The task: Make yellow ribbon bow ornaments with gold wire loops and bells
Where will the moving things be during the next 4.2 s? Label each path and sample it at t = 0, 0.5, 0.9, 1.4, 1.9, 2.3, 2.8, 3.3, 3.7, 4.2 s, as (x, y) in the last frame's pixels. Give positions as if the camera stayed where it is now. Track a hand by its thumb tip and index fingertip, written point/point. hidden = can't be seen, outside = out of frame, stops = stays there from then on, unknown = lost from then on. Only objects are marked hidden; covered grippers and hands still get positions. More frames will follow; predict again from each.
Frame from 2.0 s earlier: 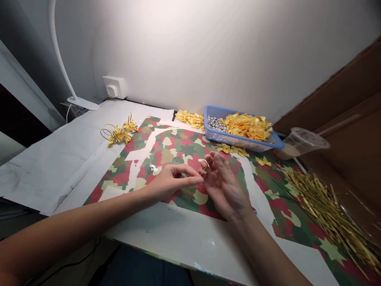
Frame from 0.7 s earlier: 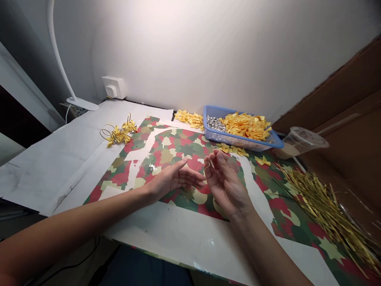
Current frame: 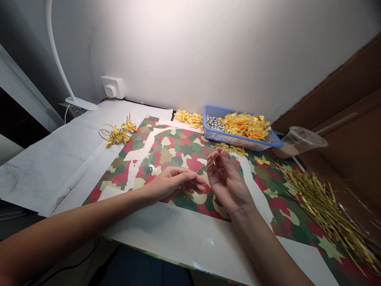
left hand: (200, 174)/(205, 185) (200, 174)/(206, 185) (199, 175)/(204, 186) (201, 170)/(206, 187) (205, 178)/(201, 190) (198, 171)/(193, 185) (189, 162)/(182, 178) (191, 167)/(186, 184) (187, 162)/(183, 181) (170, 145)/(166, 156)
right hand: (225, 152)/(221, 150) (227, 151)/(223, 149) (229, 149)/(225, 149) (229, 150)/(225, 149) (229, 150)/(225, 150) (227, 148)/(227, 149) (226, 151)/(225, 150) (228, 151)/(226, 151) (225, 148)/(224, 149) (205, 157)/(201, 159)

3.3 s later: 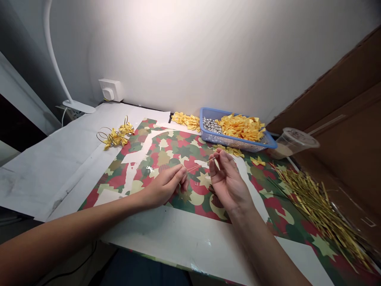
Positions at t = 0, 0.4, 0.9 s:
left hand: (188, 169)/(183, 186) (184, 164)/(180, 183) (168, 148)/(163, 158)
right hand: (223, 153)/(222, 153) (221, 151)/(220, 152) (201, 159)/(198, 161)

